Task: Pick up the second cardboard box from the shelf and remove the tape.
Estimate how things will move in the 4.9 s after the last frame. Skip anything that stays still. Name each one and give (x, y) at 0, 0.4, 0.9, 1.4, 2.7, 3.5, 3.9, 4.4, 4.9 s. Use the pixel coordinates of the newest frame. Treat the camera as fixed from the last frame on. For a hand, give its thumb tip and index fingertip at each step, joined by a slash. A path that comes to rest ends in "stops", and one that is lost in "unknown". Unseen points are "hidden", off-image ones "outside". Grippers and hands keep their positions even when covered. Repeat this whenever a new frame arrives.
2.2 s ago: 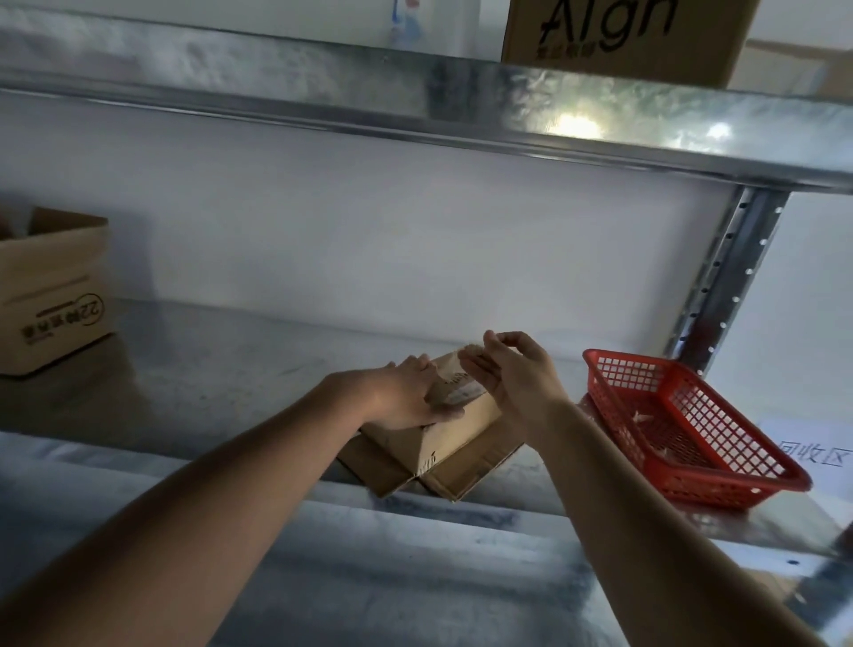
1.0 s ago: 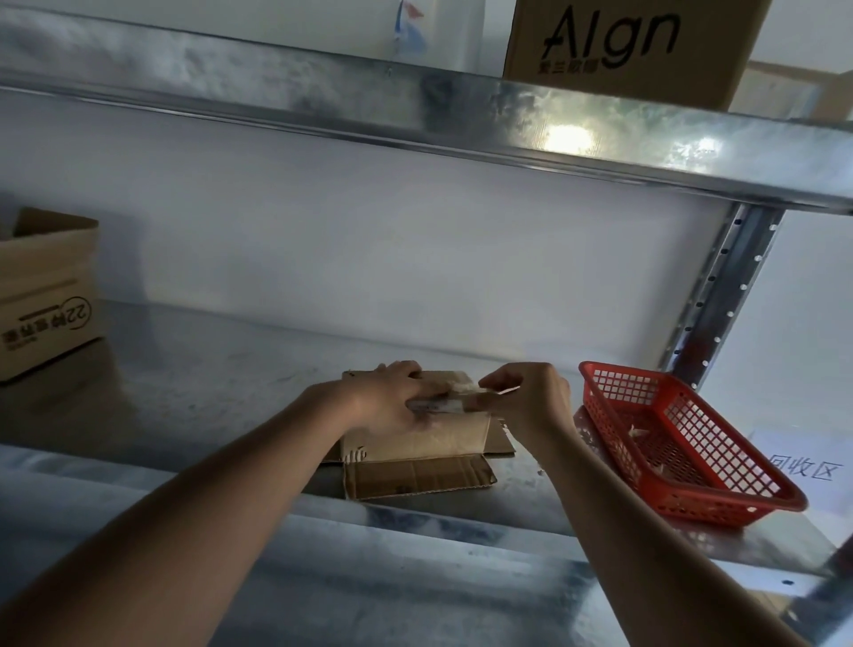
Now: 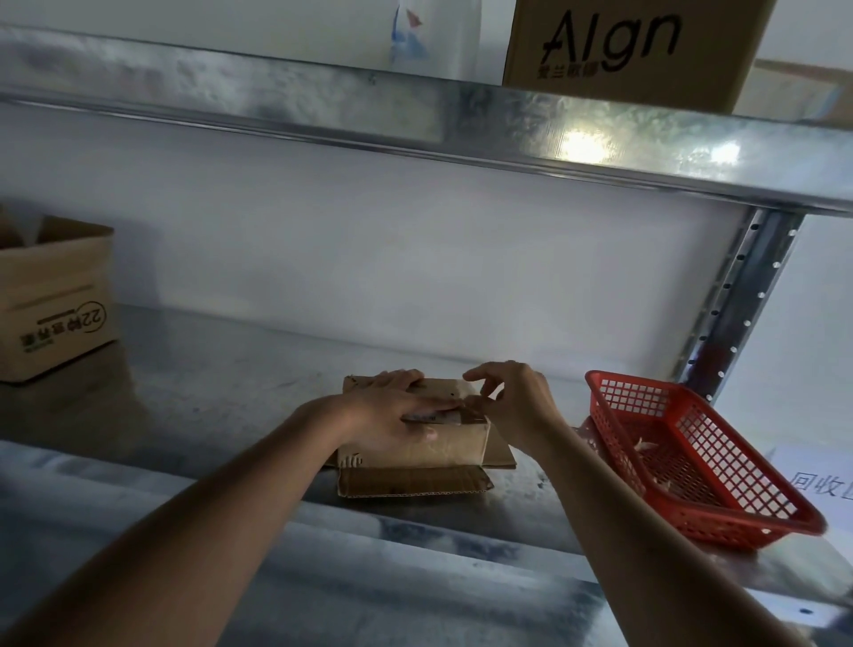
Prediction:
strip of clear packing tape: (464, 402) (471, 396) (488, 399) (488, 397) (490, 403) (487, 404) (474, 400) (500, 402) (491, 373)
left hand: (435, 430)/(456, 398) (435, 430)/(451, 396) (455, 438)/(469, 386) (482, 436)/(475, 388) (479, 406)/(485, 380) (454, 405)/(463, 379) (456, 402)/(460, 374) (455, 400)/(465, 380) (464, 403)/(473, 388)
right hand: (467, 398)/(465, 374) (478, 381)/(476, 389) (501, 388)/(499, 390) (503, 379)/(499, 385) (500, 400)/(511, 397) (462, 405)/(497, 399) (472, 410)/(492, 408) (502, 426)/(500, 394) (496, 380)/(508, 369)

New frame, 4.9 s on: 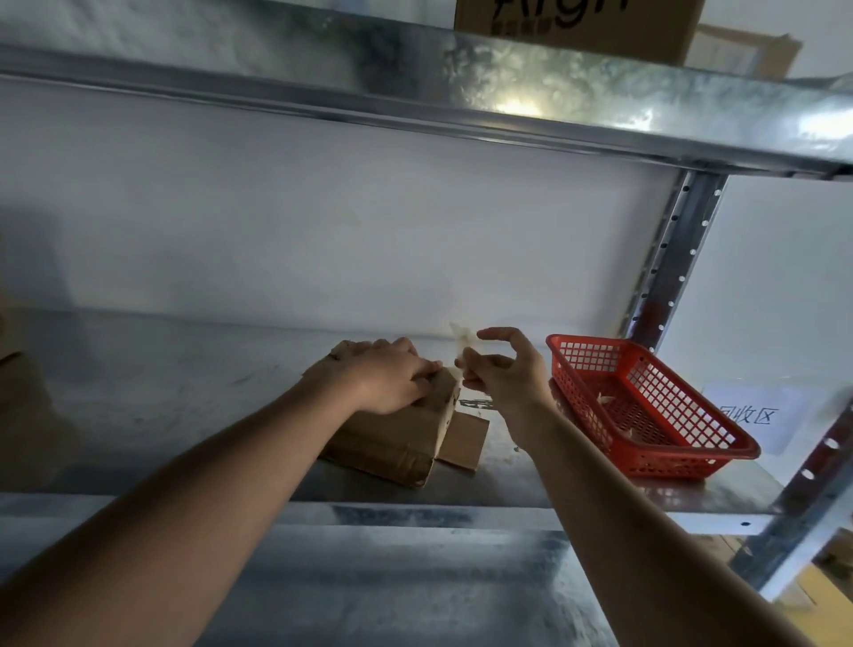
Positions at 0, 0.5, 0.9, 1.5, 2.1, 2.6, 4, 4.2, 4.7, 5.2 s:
small cardboard box with torn white label: (396, 416) (381, 411) (382, 412) (386, 419) (385, 415) (386, 414) (516, 425) (520, 424) (518, 422) (491, 415)
strip of clear packing tape: (462, 345) (451, 384) (457, 387) (455, 396) (449, 390) (448, 397) (618, 417) (619, 422) (623, 422) (627, 422)
left hand: (437, 378)/(443, 363) (430, 396)/(430, 356) (431, 394)/(436, 357) (436, 414)/(446, 376) (446, 406)/(439, 387) (440, 408)/(442, 390) (568, 425)/(570, 411) (573, 426)/(571, 409) (533, 382)/(528, 365) (491, 337)/(480, 353)
right hand: (467, 353)/(477, 340) (475, 378)/(449, 378) (453, 374)/(447, 387) (465, 405)/(461, 383) (452, 393)/(442, 381) (450, 397)/(445, 380) (608, 395)/(608, 389) (615, 398)/(600, 384) (555, 390)/(544, 374) (521, 391)/(514, 352)

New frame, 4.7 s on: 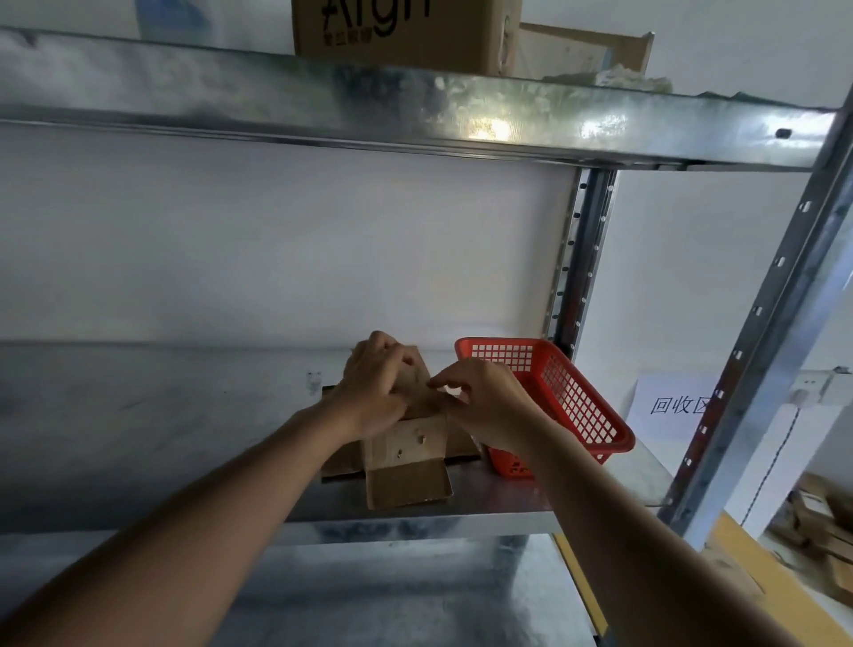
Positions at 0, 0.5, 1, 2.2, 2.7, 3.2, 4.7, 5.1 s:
small cardboard box with torn white label: (401, 430) (371, 424) (367, 418) (339, 413) (335, 404) (349, 356) (317, 428) (301, 434)
left hand: (415, 388)/(415, 370) (367, 345)/(365, 362) (346, 360)/(351, 385) (302, 385)/(285, 356) (274, 346)/(290, 347) (277, 345)/(254, 289) (285, 438)/(253, 402) (255, 455)/(222, 401)
right hand: (434, 395)/(428, 379) (396, 398)/(395, 359) (402, 398)/(391, 387) (395, 395)/(386, 407) (422, 395)/(409, 397) (432, 343)/(444, 335) (346, 438)/(378, 412) (345, 441)/(387, 391)

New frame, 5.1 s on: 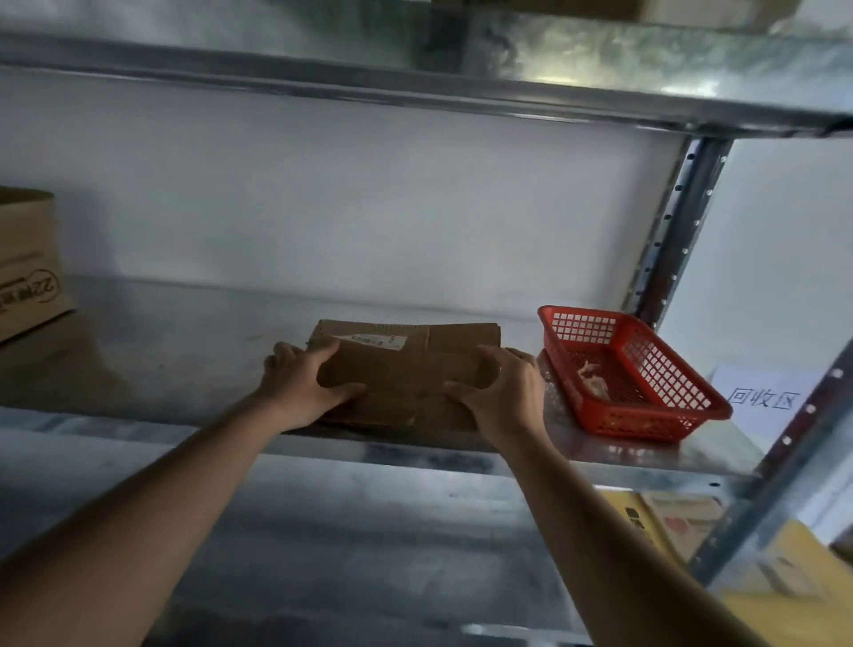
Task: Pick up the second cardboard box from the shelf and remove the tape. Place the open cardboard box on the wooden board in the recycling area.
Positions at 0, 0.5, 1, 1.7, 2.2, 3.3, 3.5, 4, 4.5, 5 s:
small cardboard box with torn white label: (404, 375) (478, 448) (712, 633) outside outside (700, 556) (698, 558) (675, 547) stops
left hand: (366, 388)/(333, 341) (408, 468)/(390, 384) outside/(626, 536) outside outside/(817, 554) (731, 557)/(706, 528) (733, 562)/(715, 538) (778, 555)/(750, 523) outside outside
right hand: (446, 384)/(483, 345) (536, 508)/(585, 458) outside outside outside (775, 560)/(764, 534) (771, 563)/(759, 544) (798, 544)/(777, 531) outside outside

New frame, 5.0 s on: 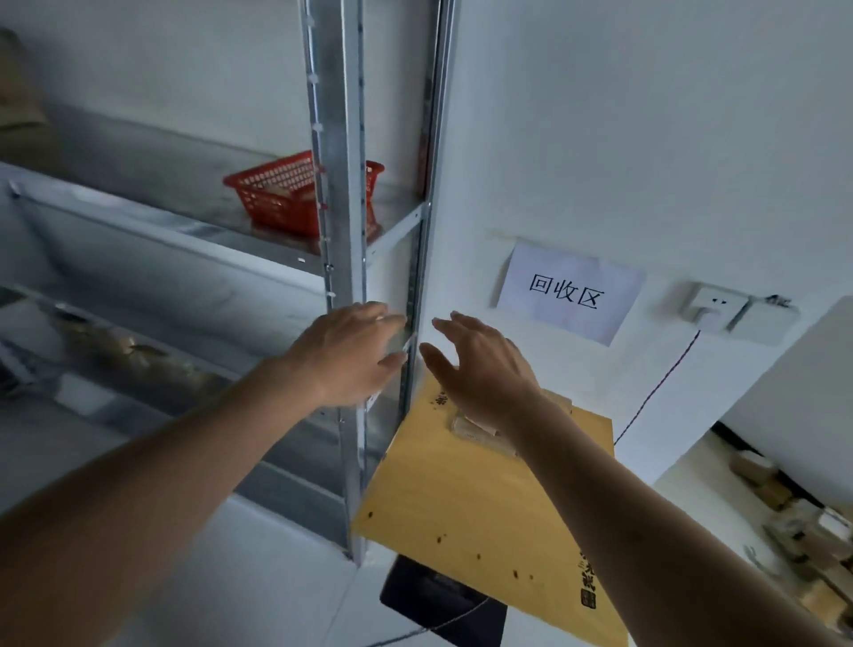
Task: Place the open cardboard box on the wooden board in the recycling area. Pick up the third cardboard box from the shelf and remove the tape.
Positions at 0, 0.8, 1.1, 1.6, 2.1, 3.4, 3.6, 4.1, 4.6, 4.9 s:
cardboard box with black print and barcode: (16, 83) (16, 83) (16, 83) (16, 83) (16, 83) (64, 116) (87, 121) (158, 141) (175, 147) (186, 150)
left hand: (408, 349)/(405, 308) outside outside outside outside outside outside (33, 114)/(58, 93) (76, 134)/(99, 131) (79, 136)/(111, 139)
right hand: (422, 342)/(436, 315) outside outside outside outside outside (1, 88)/(5, 69) (81, 107)/(87, 85) (18, 73)/(49, 54) (68, 89)/(73, 85)

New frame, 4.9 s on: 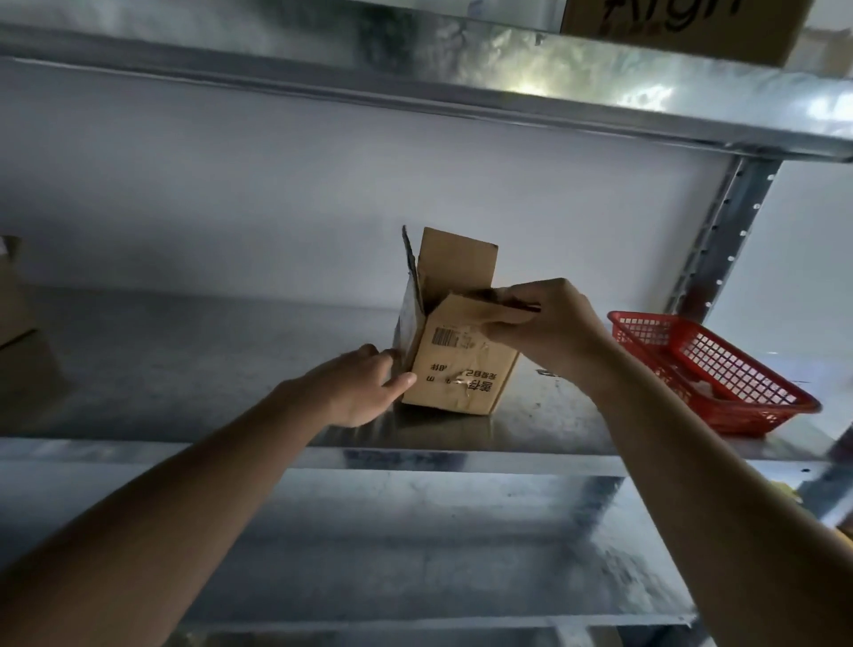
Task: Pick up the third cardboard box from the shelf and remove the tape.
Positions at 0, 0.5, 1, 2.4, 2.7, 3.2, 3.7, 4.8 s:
cardboard box with black print and barcode: (457, 340) (459, 331) (440, 283) (469, 371) (466, 371) (469, 370) stops
left hand: (416, 374)/(402, 357) (422, 358)/(373, 395) (418, 262)/(393, 216) (491, 364)/(495, 314) (488, 363)/(496, 313) (491, 366)/(499, 314) (486, 366)/(497, 314) (475, 375)/(486, 305)
right hand: (484, 324)/(486, 316) (491, 322)/(476, 310) (511, 296)/(458, 286) (528, 356)/(530, 336) (538, 354)/(534, 359) (561, 359)/(564, 351) (549, 344)/(545, 349) (527, 318)/(523, 311)

